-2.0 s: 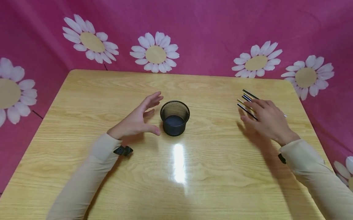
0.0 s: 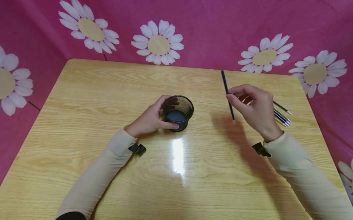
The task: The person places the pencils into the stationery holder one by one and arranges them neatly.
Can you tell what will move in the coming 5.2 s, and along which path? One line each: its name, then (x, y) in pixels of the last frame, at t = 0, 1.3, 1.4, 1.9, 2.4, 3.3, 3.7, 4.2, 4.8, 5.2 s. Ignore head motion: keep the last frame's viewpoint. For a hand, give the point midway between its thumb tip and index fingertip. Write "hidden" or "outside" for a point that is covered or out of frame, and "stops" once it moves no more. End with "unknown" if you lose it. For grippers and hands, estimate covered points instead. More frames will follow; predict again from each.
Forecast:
blue pencil: (228, 96) (177, 91) (176, 93) (173, 100) (172, 101) (167, 104) stops
right hand: (228, 95) (180, 91) (179, 93) (176, 99) (175, 102) (171, 105) (171, 105) (179, 102) (217, 98) (235, 100)

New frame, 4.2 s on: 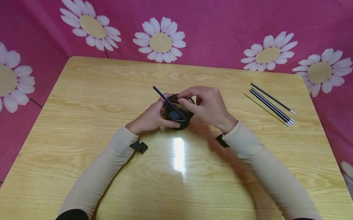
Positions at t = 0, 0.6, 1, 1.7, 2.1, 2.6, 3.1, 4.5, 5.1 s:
yellow pencil: (267, 109) (267, 109) (267, 109) (267, 109) (265, 108) (266, 109) (268, 106) (241, 96) (223, 93)
right hand: (181, 100) (220, 97) (237, 99) (258, 102) (261, 105) (263, 107) (264, 107) (240, 97) (224, 96)

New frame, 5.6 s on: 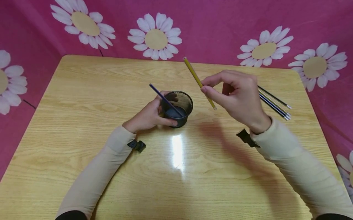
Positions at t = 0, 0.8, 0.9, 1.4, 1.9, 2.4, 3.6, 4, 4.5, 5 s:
yellow pencil: (200, 84) (179, 79) (178, 79) (173, 90) (172, 95) (169, 95) (166, 98) stops
right hand: (204, 88) (183, 83) (182, 83) (177, 91) (176, 95) (173, 96) (178, 92) (201, 87) (230, 87) (247, 89)

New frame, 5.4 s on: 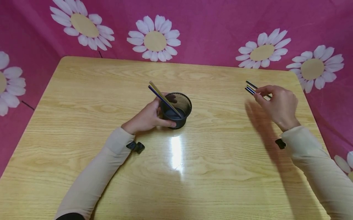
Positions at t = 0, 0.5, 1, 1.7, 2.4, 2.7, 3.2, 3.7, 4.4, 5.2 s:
black pencil: (266, 104) (266, 104) (264, 103) (263, 103) (263, 101) (261, 99) (256, 96) (248, 92) (240, 90) (229, 86)
right hand: (255, 93) (259, 98) (261, 101) (262, 102) (260, 98) (260, 96) (256, 94) (248, 90) (240, 88) (230, 86)

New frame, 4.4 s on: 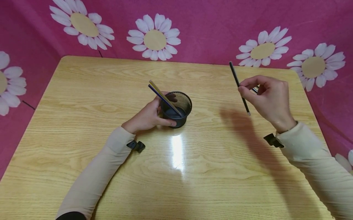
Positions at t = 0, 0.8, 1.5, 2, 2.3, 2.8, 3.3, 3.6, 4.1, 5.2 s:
black pencil: (240, 89) (230, 84) (213, 82) (196, 81) (189, 77) (180, 80) (175, 88) (173, 90) (171, 93) (168, 97)
right hand: (240, 87) (231, 85) (216, 85) (200, 84) (193, 81) (184, 83) (178, 89) (176, 90) (174, 93) (171, 97)

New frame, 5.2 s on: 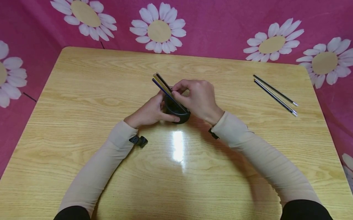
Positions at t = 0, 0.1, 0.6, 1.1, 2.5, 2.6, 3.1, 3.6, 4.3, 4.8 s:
right hand: (176, 92) (176, 92) (186, 87) (221, 81) (267, 90) (268, 90) (269, 93) (270, 94) (270, 95) (269, 91)

